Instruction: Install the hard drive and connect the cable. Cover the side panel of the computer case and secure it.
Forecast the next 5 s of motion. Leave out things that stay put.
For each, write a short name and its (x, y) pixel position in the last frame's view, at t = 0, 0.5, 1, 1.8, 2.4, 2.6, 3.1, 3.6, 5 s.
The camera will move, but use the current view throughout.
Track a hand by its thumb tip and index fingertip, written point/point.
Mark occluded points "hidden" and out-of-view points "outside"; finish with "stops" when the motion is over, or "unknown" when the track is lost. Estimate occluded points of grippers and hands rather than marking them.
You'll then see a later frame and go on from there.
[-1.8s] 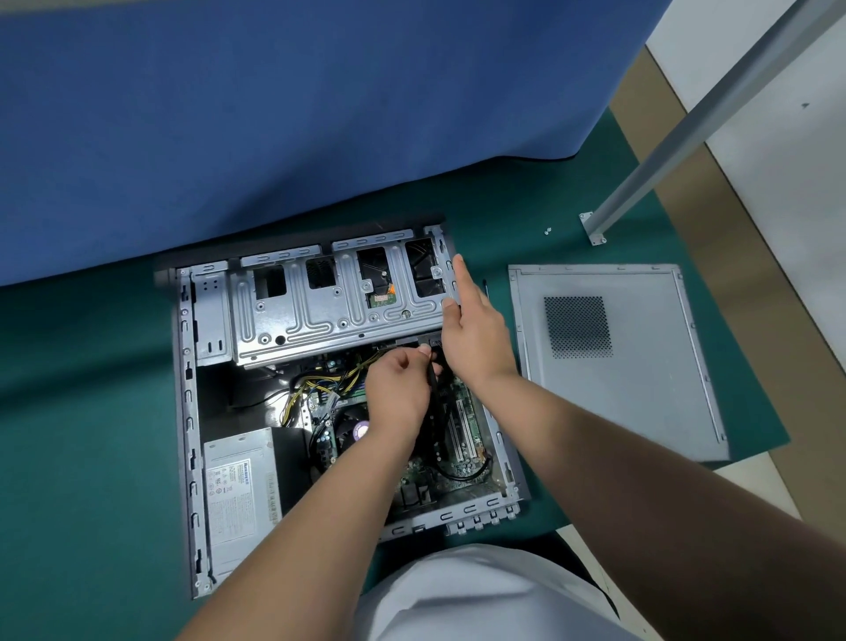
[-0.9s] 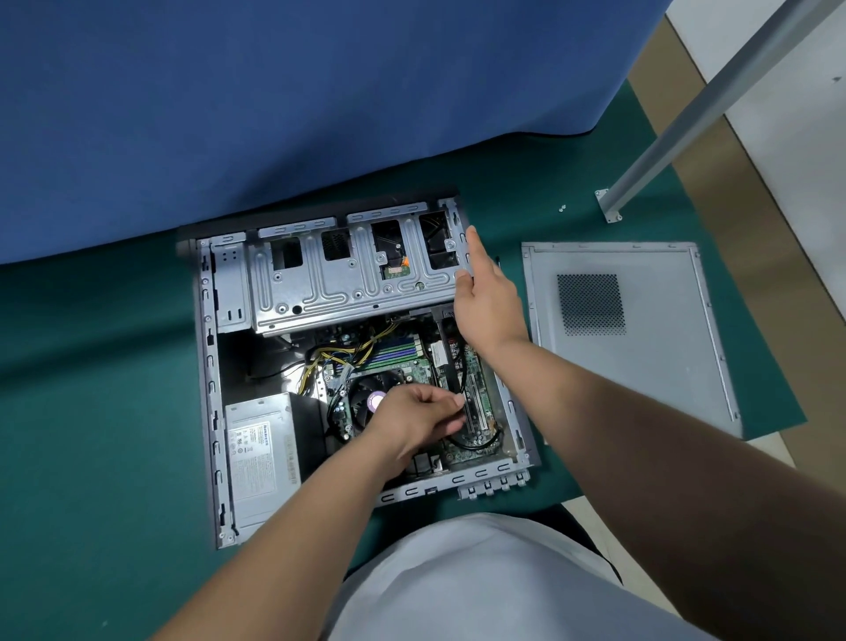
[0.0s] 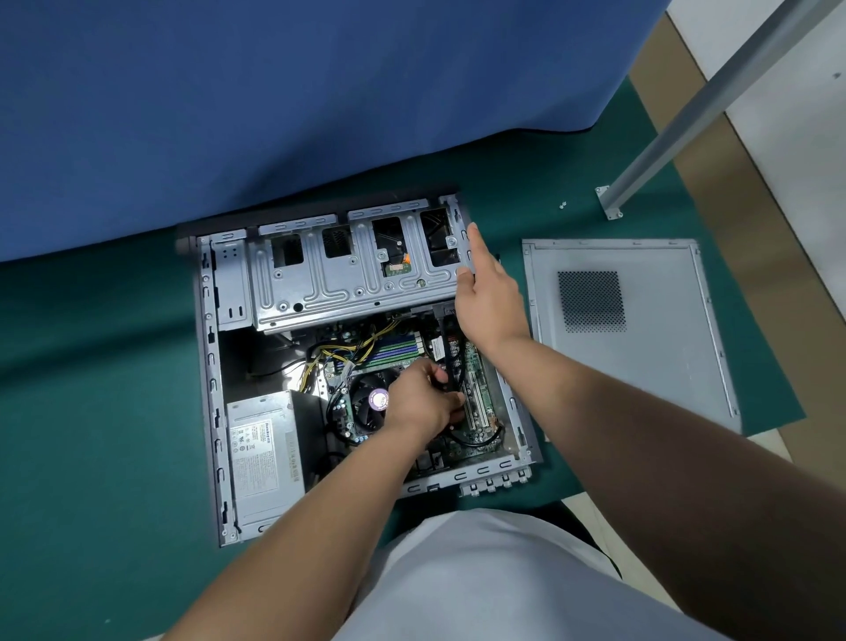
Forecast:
gray vented side panel: (628, 334) (628, 334) (628, 334) (628, 334) (628, 334) (628, 334) (628, 334) (625, 342) (541, 310)
black data cable: (451, 370) (446, 346) (446, 346) (446, 346) (446, 346) (446, 346) (446, 346) (446, 346) hidden
left hand: (458, 397)/(443, 388) (451, 394)/(434, 385) (444, 390)/(425, 377) (286, 310)/(358, 248) (325, 290)/(349, 228) (339, 287)/(351, 230) (551, 303)/(563, 266) (594, 379)/(574, 346) (560, 306)/(578, 272)
right hand: (468, 272)/(475, 225) (468, 272)/(476, 225) (466, 273)/(476, 224) (489, 345)/(489, 270) (479, 318)/(490, 256) (476, 316)/(488, 256) (597, 319)/(606, 295) (706, 384)/(726, 380) (552, 339)/(541, 316)

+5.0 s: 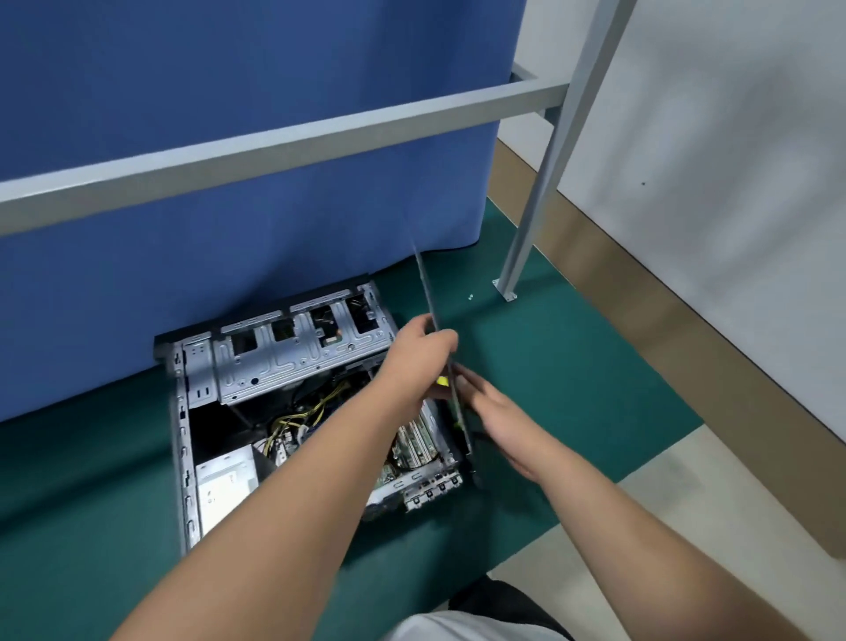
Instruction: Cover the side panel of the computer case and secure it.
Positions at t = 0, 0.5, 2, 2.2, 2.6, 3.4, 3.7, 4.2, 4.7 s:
gray vented side panel: (446, 363) (409, 384) (316, 431) (317, 431) (314, 418) (317, 419) (313, 416) (300, 410) (307, 412)
left hand: (445, 351)/(455, 328) (315, 402)/(326, 393) (217, 434)/(196, 413) (233, 432)/(201, 403) (233, 422)/(200, 393) (237, 417)/(203, 386) (237, 418)/(206, 387) (223, 479)/(207, 449) (230, 577)/(175, 531)
right hand: (454, 380)/(449, 369) (497, 364)/(497, 372) (388, 377)/(401, 345) (365, 391)/(379, 349) (362, 382)/(377, 342) (364, 380)/(379, 340) (364, 381)/(379, 343) (380, 417)/(389, 379) (425, 482)/(420, 436)

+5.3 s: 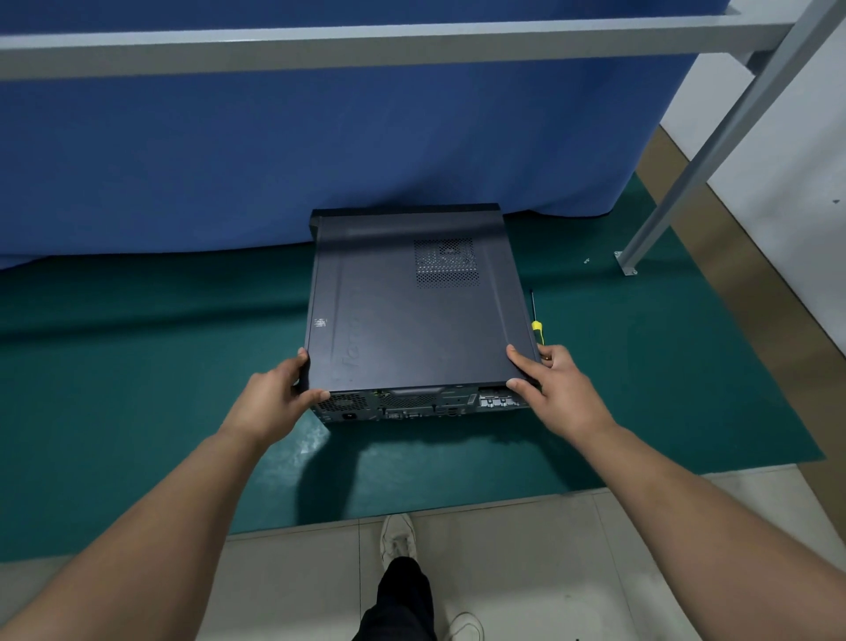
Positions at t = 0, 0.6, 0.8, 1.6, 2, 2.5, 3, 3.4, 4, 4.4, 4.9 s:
small silver screw: (588, 259) (588, 259) (588, 259) (588, 259) (588, 259) (588, 259) (589, 260) (596, 267) (535, 257) (501, 275) (495, 275)
left hand: (326, 392)/(301, 351) (346, 330)/(300, 320) (354, 321)/(317, 341) (357, 326)/(347, 297) (459, 269)/(454, 244) (509, 232)/(507, 222) (505, 236)/(506, 225) (506, 236)/(507, 226) (526, 255)/(532, 247) (497, 274)/(503, 272) (493, 273)/(493, 273)
right hand: (513, 379)/(511, 350) (477, 322)/(515, 294) (465, 319)/(509, 292) (474, 321)/(511, 293) (539, 285)/(545, 279) (590, 267)/(596, 265) (600, 263)/(588, 262) (608, 273)/(598, 270) (535, 259)/(540, 248) (502, 274)/(511, 262) (502, 274)/(503, 264)

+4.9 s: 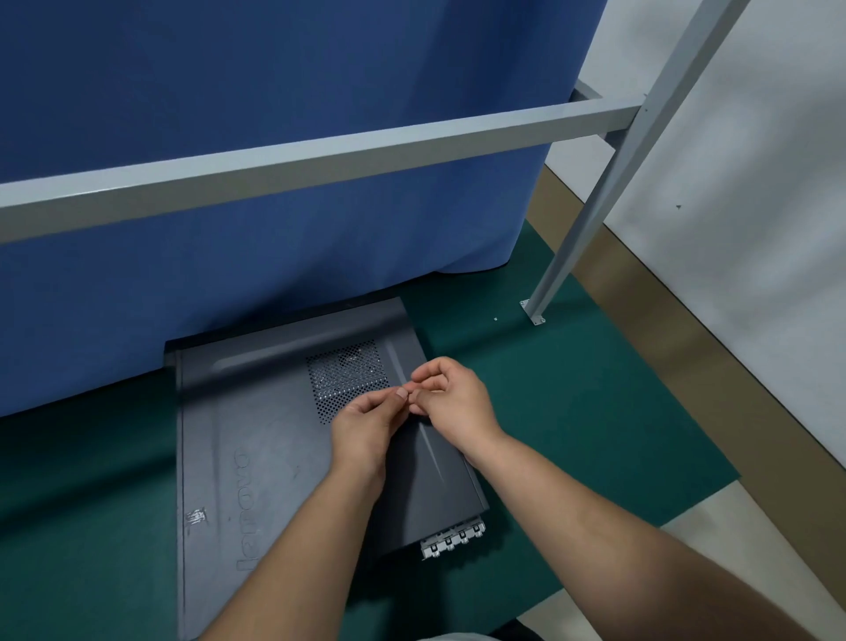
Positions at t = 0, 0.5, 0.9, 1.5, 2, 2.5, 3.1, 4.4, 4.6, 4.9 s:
yellow and green screwdriver: (466, 417) (466, 417) (464, 413) (436, 431) (419, 496) (456, 548) (526, 632) (512, 630) (510, 630) (517, 628)
small silver screw: (408, 395) (396, 400) (395, 399) (358, 408) (332, 462) (372, 504) (469, 541) (476, 533) stops
left hand: (405, 395)/(405, 392) (389, 398)/(389, 395) (388, 398)/(388, 396) (360, 408)/(355, 401) (336, 472)/(338, 458) (375, 510)/(373, 504) (472, 545)/(484, 544) (487, 562)/(497, 555) (503, 558)/(487, 558) (497, 561)/(503, 554)
right hand: (416, 393)/(415, 383) (482, 399)/(483, 405) (471, 428)/(474, 423) (457, 438)/(443, 424) (441, 514)/(429, 491) (479, 568)/(467, 539) outside (516, 624)/outside outside (521, 633)/outside

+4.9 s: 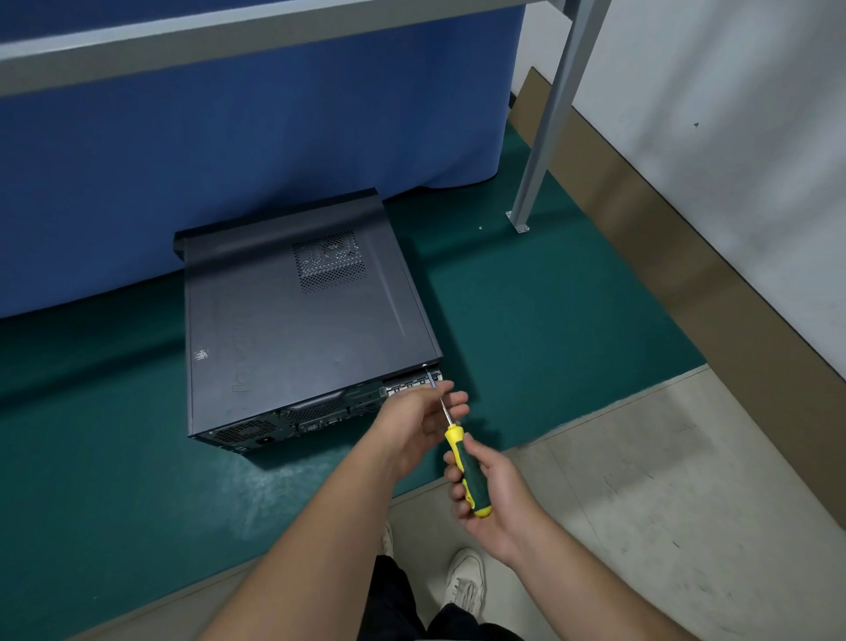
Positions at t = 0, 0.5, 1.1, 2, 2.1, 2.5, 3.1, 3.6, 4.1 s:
yellow and green screwdriver: (456, 437) (457, 436) (451, 437) (452, 436) (452, 439) (452, 434) (471, 386) (495, 254) (493, 217)
left hand: (444, 391)/(453, 390) (456, 397)/(443, 402) (451, 409)/(445, 406) (399, 364)/(403, 333) (399, 364)/(403, 333) (399, 363)/(403, 332) (398, 359)/(404, 338) (400, 250)/(402, 238) (397, 227)/(402, 228)
right hand: (457, 439)/(441, 461) (447, 446)/(447, 456) (443, 446)/(451, 460) (448, 427)/(432, 448) (447, 424)/(445, 451) (456, 415)/(443, 449) (452, 370)/(459, 395) (478, 257)/(482, 270) (481, 223)/(487, 228)

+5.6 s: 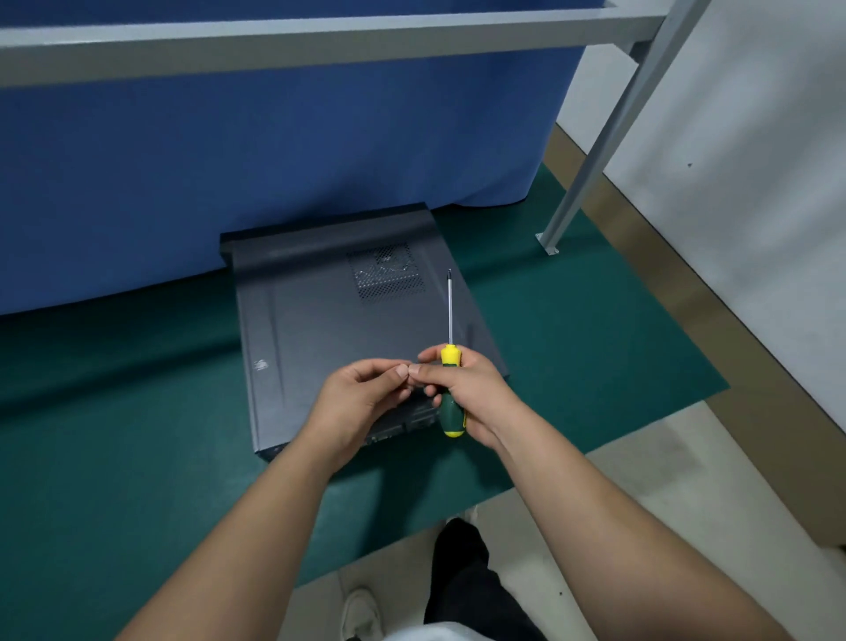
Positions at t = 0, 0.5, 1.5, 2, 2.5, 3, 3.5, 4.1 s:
yellow and green screwdriver: (451, 354) (416, 416) (382, 496) (388, 508) (373, 540) (368, 534) (361, 530) (360, 528)
small silver screw: (408, 374) (376, 426) (307, 446) (315, 457) (336, 451) (342, 440) (337, 436) (339, 434)
left hand: (403, 375)/(410, 373) (362, 429)/(361, 424) (310, 455)/(320, 445) (315, 463)/(326, 456) (333, 459)/(336, 453) (295, 480)/(307, 416) (294, 495)/(306, 412) (300, 495)/(307, 411)
right hand: (410, 373)/(418, 362) (386, 433)/(386, 431) (383, 506)/(385, 502) (389, 521)/(396, 511) (372, 545)/(368, 550) (366, 539)/(362, 542) (360, 534)/(354, 536) (357, 534)/(351, 536)

